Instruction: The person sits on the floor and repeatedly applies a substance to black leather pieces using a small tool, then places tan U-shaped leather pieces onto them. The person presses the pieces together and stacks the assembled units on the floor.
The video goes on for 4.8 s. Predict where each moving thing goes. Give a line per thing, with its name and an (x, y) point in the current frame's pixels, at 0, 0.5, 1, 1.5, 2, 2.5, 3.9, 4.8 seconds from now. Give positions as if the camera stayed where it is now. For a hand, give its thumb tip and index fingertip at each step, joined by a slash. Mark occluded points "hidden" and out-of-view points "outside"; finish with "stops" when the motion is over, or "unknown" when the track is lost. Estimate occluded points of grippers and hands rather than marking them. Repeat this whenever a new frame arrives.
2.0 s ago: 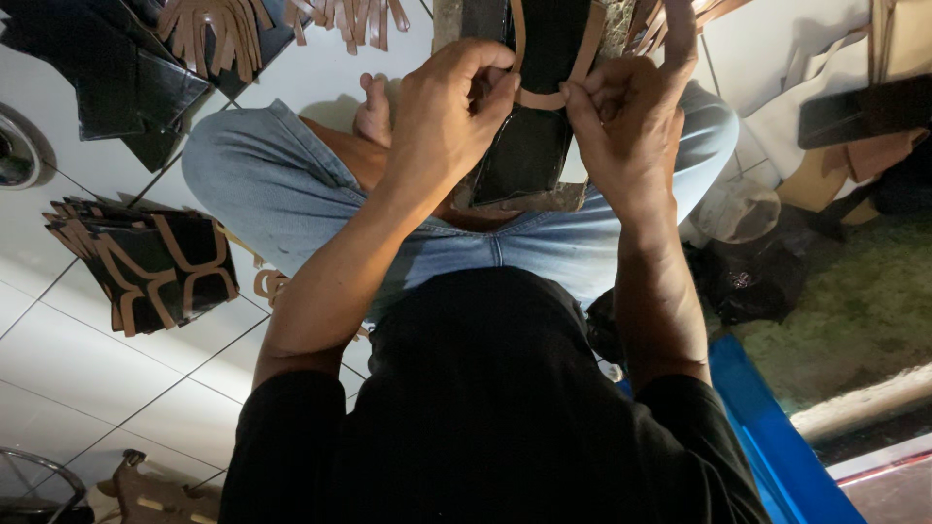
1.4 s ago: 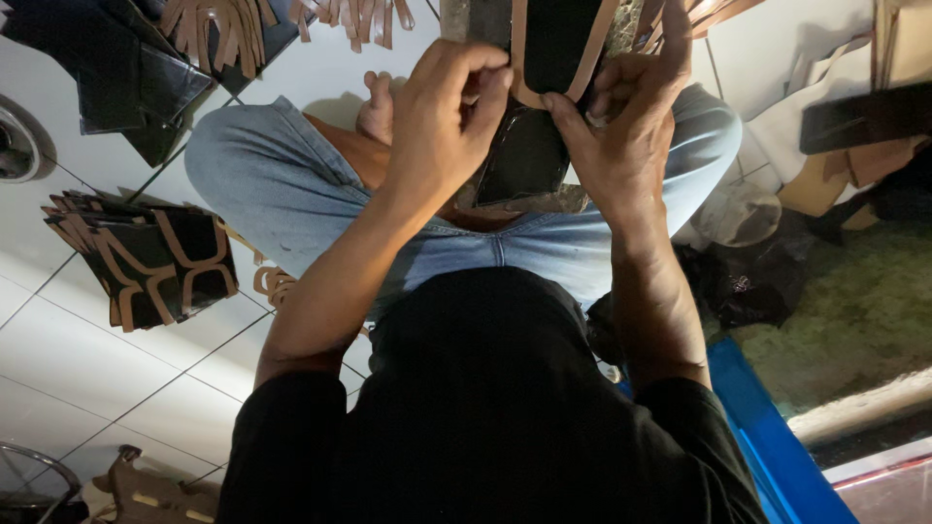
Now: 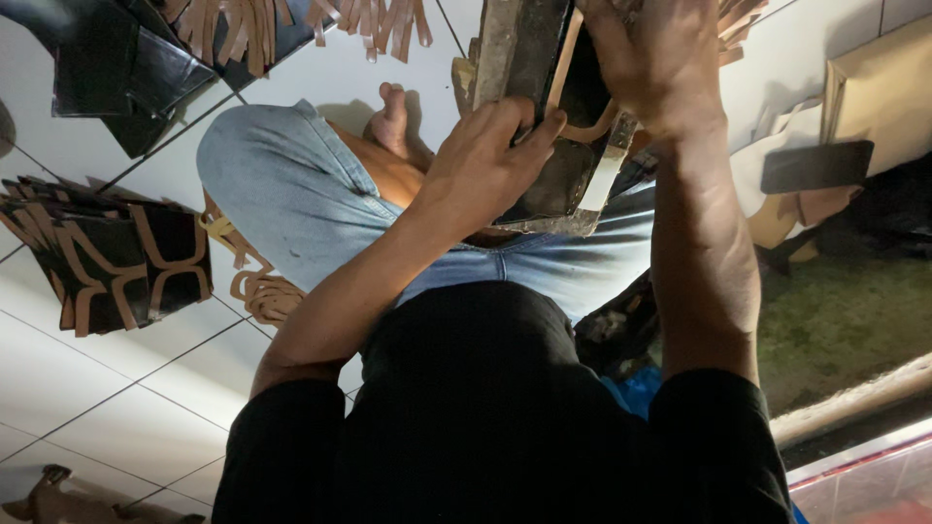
tan U-shaped leather strip: (580, 132) (579, 126) (580, 125) (571, 119) (564, 114) (552, 112) (588, 78) (593, 61)
left hand: (550, 153)/(565, 112) (550, 154)/(564, 111) (550, 154)/(558, 111) (553, 150)/(561, 114) (576, 160)/(585, 120) (580, 157)/(580, 118) (596, 138)/(593, 104) (569, 91)/(577, 53)

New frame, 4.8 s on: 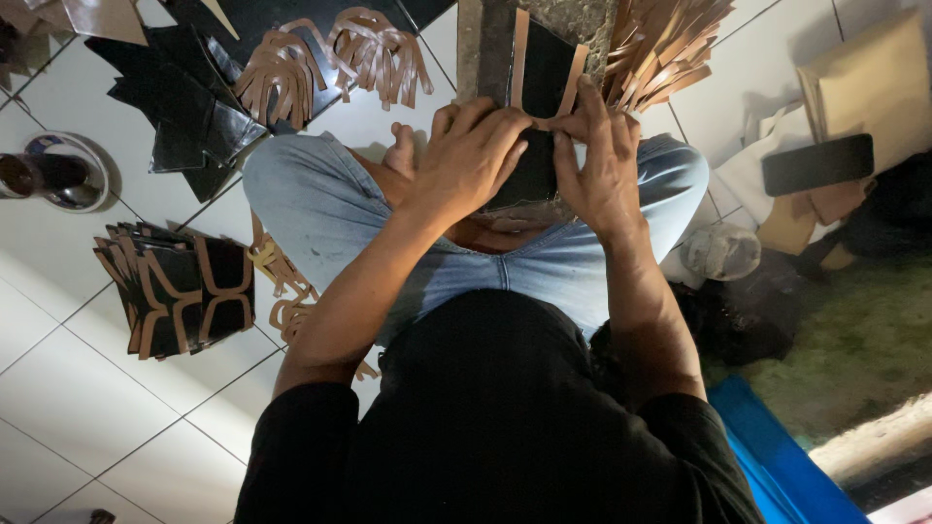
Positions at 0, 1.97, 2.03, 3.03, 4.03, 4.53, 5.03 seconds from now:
tan U-shaped leather strip: (542, 124) (520, 111) stops
tan U-shaped leather strip: hidden hidden hidden (319, 11) (519, 127) stops
left hand: (524, 146)/(525, 117) (253, 76)/(247, 76) (252, 71)/(248, 72) (288, 6)/(292, 31) (501, 134)/(491, 112) stops
right hand: (564, 134)/(590, 79) (705, 215)/(745, 195) (697, 213)/(740, 190) (586, 157)/(639, 96) (545, 150)/(585, 107) stops

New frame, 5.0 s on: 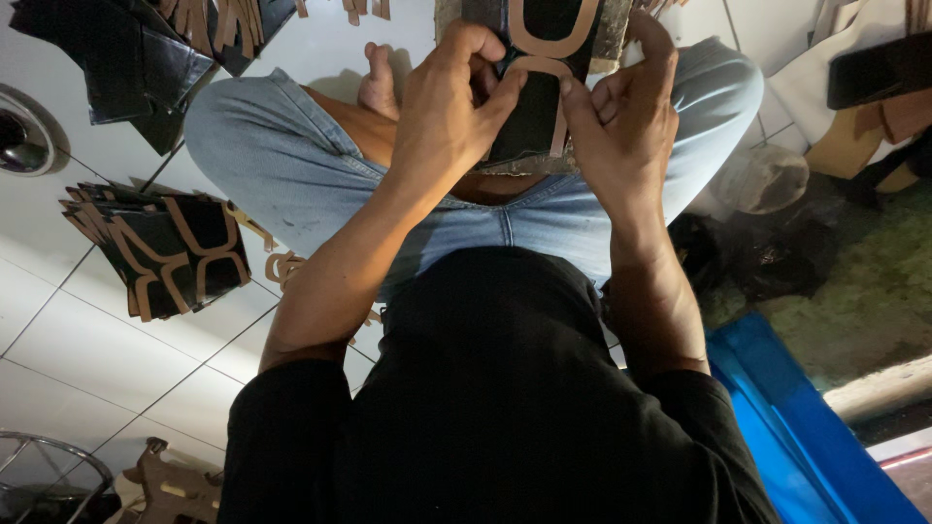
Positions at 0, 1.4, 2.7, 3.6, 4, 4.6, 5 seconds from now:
tan U-shaped leather strip: (540, 65) (549, 66) (548, 60) (517, 61) (502, 60) (513, 52) (515, 45)
left hand: (520, 72)/(496, 55) (531, 111)/(563, 75) (551, 97)/(558, 79) (474, 154)/(461, 137) (475, 160)/(462, 141) (478, 162)/(468, 151) (473, 164)/(468, 147)
right hand: (572, 89)/(638, 27) (589, 111)/(652, 64) (572, 130)/(640, 73) (538, 89)/(572, 37) (508, 78)/(518, 16) (486, 105)/(533, 19) (474, 127)/(526, 15)

